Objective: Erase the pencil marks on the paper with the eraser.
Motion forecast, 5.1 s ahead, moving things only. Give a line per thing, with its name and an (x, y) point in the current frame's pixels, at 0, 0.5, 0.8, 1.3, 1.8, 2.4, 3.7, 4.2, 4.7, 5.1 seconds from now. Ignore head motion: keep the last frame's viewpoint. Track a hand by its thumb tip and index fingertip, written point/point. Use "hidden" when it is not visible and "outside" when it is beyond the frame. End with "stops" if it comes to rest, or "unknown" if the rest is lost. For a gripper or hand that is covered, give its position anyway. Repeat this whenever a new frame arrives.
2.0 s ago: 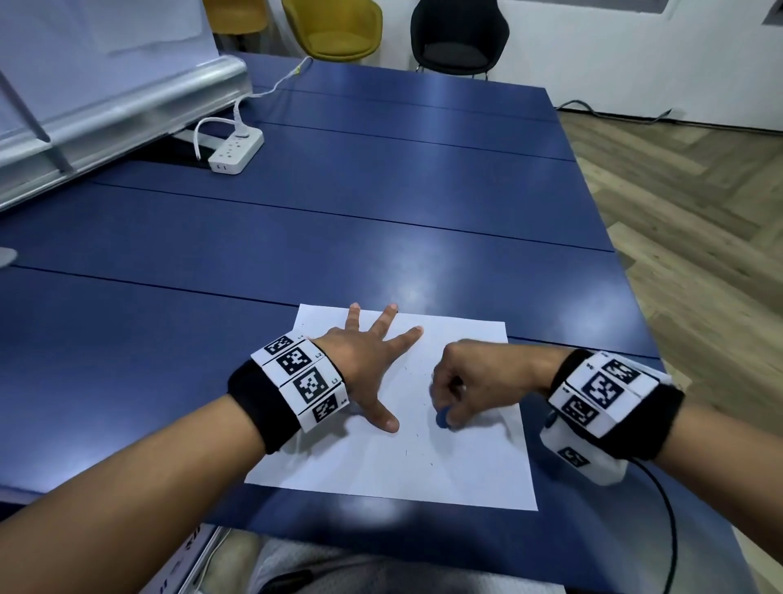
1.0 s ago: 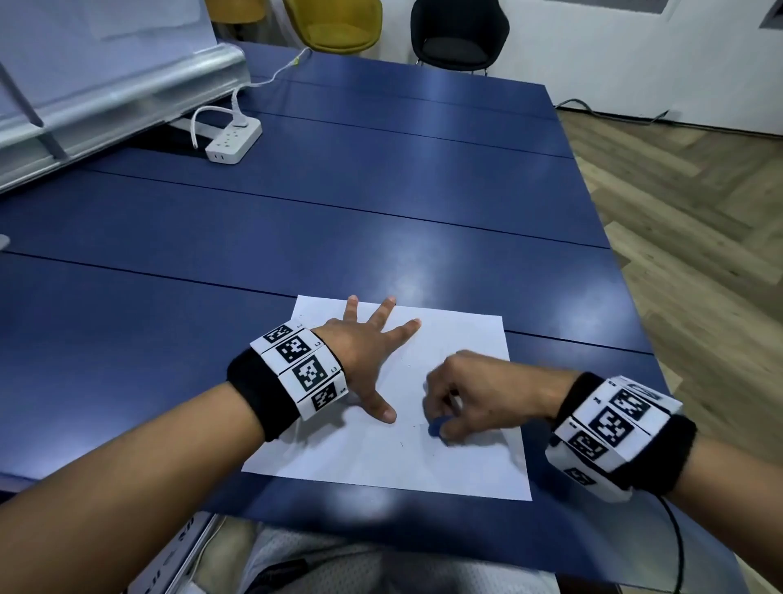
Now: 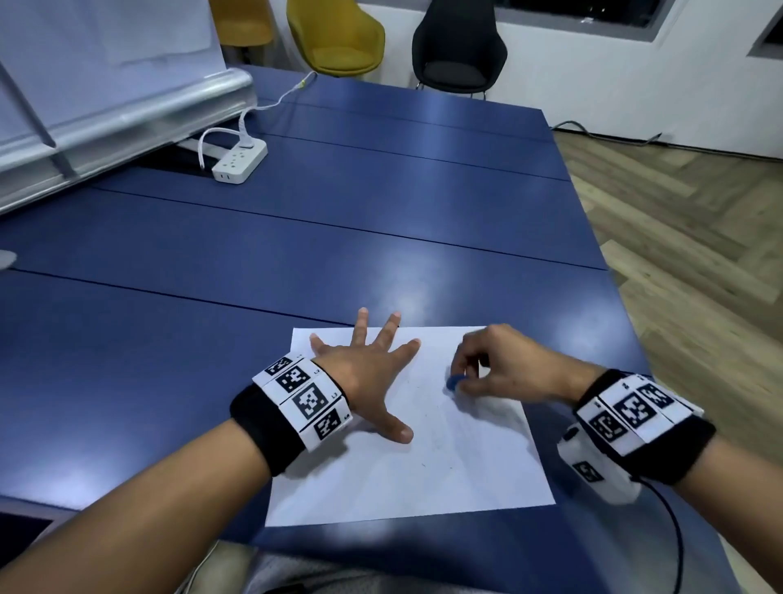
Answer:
small blue eraser: (455, 382) (448, 370) (443, 368) (451, 407) (453, 440) (463, 450) (495, 516) (490, 522) (497, 530) (497, 530)
left hand: (401, 448)/(414, 347) (385, 448)/(420, 348) (378, 447)/(418, 345) (375, 444)/(422, 347) (374, 443)/(422, 347) (407, 468)/(424, 365) (415, 462)/(368, 388) (418, 472)/(381, 417) (409, 425)/(366, 355) (451, 443)/(442, 372)
right hand: (461, 389)/(457, 388) (455, 377)/(453, 375) (451, 378)/(452, 376) (463, 415)/(462, 412) (460, 448)/(461, 442) (472, 457)/(467, 456) (480, 505)/(465, 437) (477, 518)/(459, 468) (481, 530)/(494, 539) (488, 534)/(484, 521)

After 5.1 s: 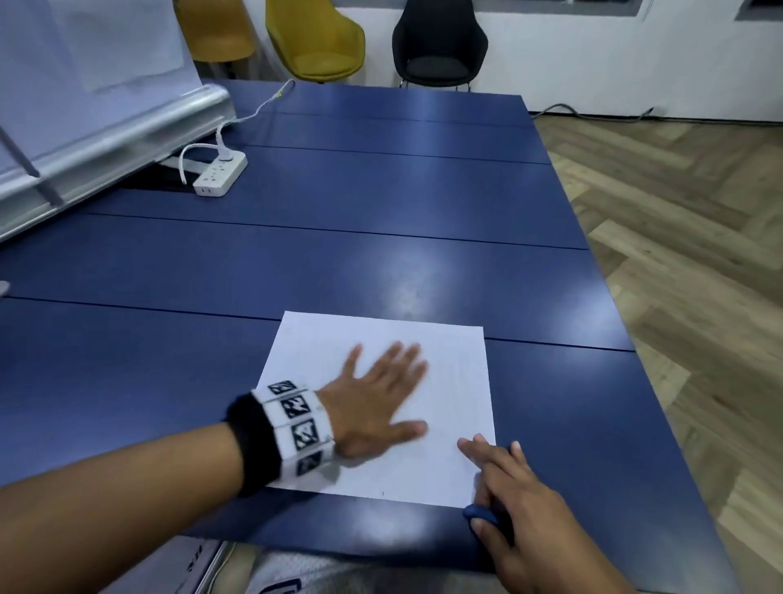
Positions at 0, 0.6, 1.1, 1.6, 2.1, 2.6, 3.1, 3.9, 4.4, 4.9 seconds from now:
small blue eraser: (478, 513) (476, 489) (450, 355) (430, 368) (432, 374) (434, 392) (430, 418) (449, 458) (448, 432) (445, 359)
left hand: (430, 432)/(424, 364) (400, 416)/(391, 345) (407, 443)/(417, 340) (410, 440)/(416, 333) (410, 443)/(417, 335) (409, 439)/(424, 339) (410, 464)/(426, 337) stops
right hand: (470, 518)/(466, 506) (468, 494)/(455, 471) (454, 365)/(456, 350) (434, 370)/(432, 367) (438, 377)/(436, 376) (444, 395)/(439, 393) (437, 421)/(431, 420) (458, 453)/(449, 454) (457, 426)/(450, 427) (452, 361)/(454, 360)

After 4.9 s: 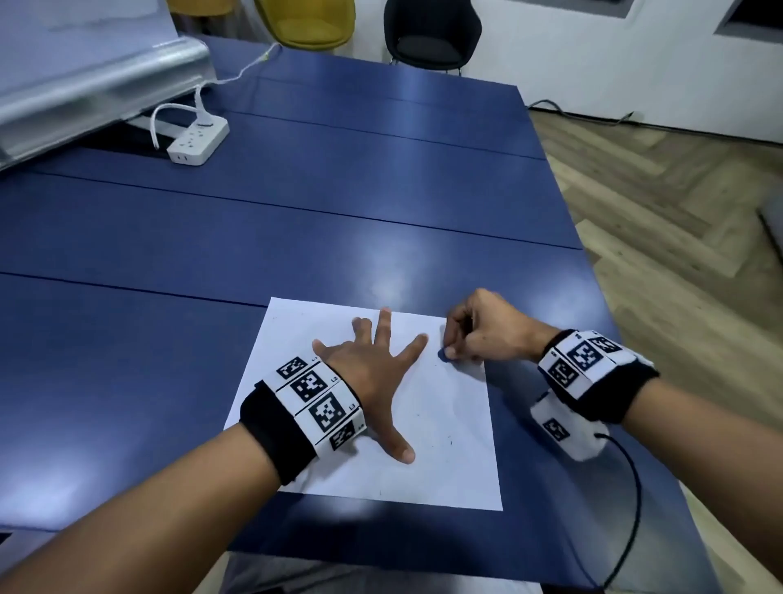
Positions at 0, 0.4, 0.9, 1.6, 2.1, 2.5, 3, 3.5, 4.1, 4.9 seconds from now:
white sheet of paper: (366, 400) (366, 400) (366, 400) (376, 413) (369, 394) stops
small blue eraser: (444, 355) (446, 373) (461, 416) (466, 347) (462, 338) (438, 343) (437, 345) (447, 378) (458, 410) (458, 430)
left hand: (403, 463)/(422, 332) (403, 465)/(421, 332) (401, 468)/(423, 335) (429, 445)/(430, 342) (415, 434)/(433, 325) (413, 436)/(434, 322) (413, 433)/(432, 318) (407, 437)/(445, 330) stops
right hand: (450, 358)/(453, 357) (455, 378)/(457, 378) (475, 411)/(473, 413) (467, 354)/(471, 347) (462, 342)/(466, 339) (440, 344)/(451, 345) (437, 348)/(455, 349) (448, 381)/(461, 381) (459, 413)/(472, 411) (465, 433)/(466, 427)

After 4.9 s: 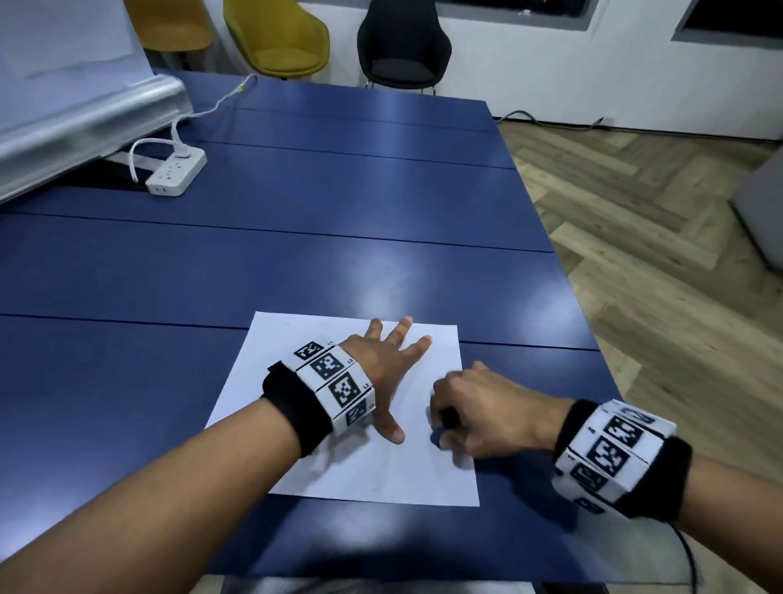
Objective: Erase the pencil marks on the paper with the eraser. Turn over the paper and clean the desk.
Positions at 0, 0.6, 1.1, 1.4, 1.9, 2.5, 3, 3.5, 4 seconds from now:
white sheet of paper: (347, 404) (347, 404) (347, 404) (347, 404) (344, 405) (340, 403) (337, 404) (342, 404) (327, 280)
small blue eraser: (438, 436) (428, 448) (420, 379) (435, 408) (434, 407) (450, 421) (458, 405) (467, 386) (478, 365)
left hand: (388, 442)/(427, 337) (391, 470)/(421, 345) (393, 468)/(405, 335) (392, 469)/(404, 336) (394, 466)/(400, 332) (395, 461)/(399, 330) (276, 315)/(260, 312) (255, 313)/(249, 317) (182, 192)/(176, 192)
right hand: (445, 439)/(446, 433) (431, 455)/(435, 445) (423, 383)/(431, 377) (443, 418)/(446, 409) (444, 414)/(446, 405) (456, 427)/(459, 419) (435, 335)/(428, 310) (447, 337)/(438, 331) (479, 256)/(484, 246)

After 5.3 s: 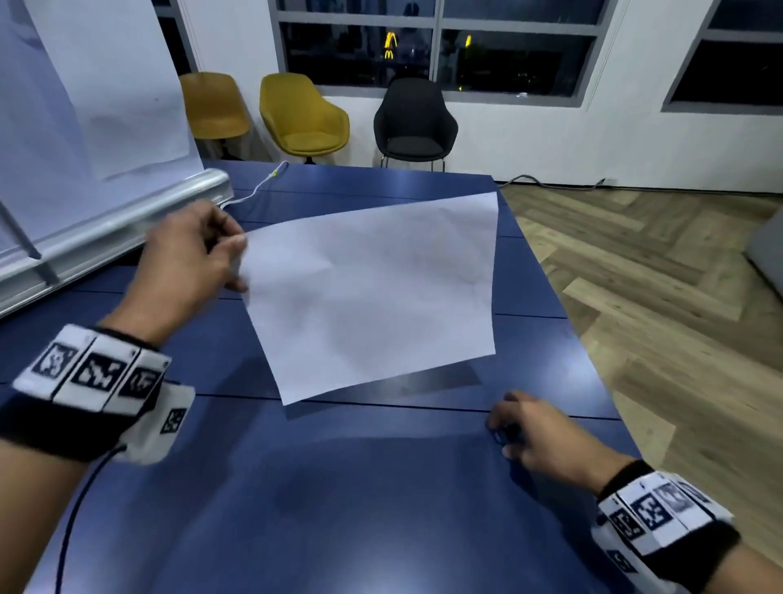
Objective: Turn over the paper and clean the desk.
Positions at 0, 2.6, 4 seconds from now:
white sheet of paper: (377, 294) (428, 333) (428, 333)
small blue eraser: (500, 435) (491, 339) (491, 339)

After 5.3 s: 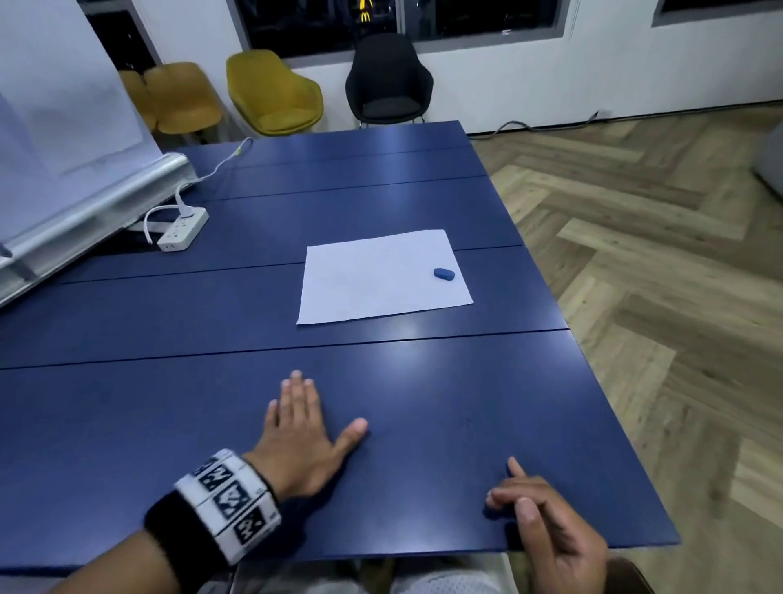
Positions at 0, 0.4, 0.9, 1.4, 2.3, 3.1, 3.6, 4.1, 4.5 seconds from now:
dark brown trash bin: (625, 578) (625, 578) (625, 578) (625, 578) (625, 578) outside outside (738, 545) (718, 577)
left hand: (367, 419)/(308, 381) (490, 419)/(451, 360) (553, 447)/(513, 370) (348, 441)/(279, 435) (447, 412)/(397, 358) unknown
right hand: (524, 496)/(496, 504) (537, 499)/(502, 500) stops

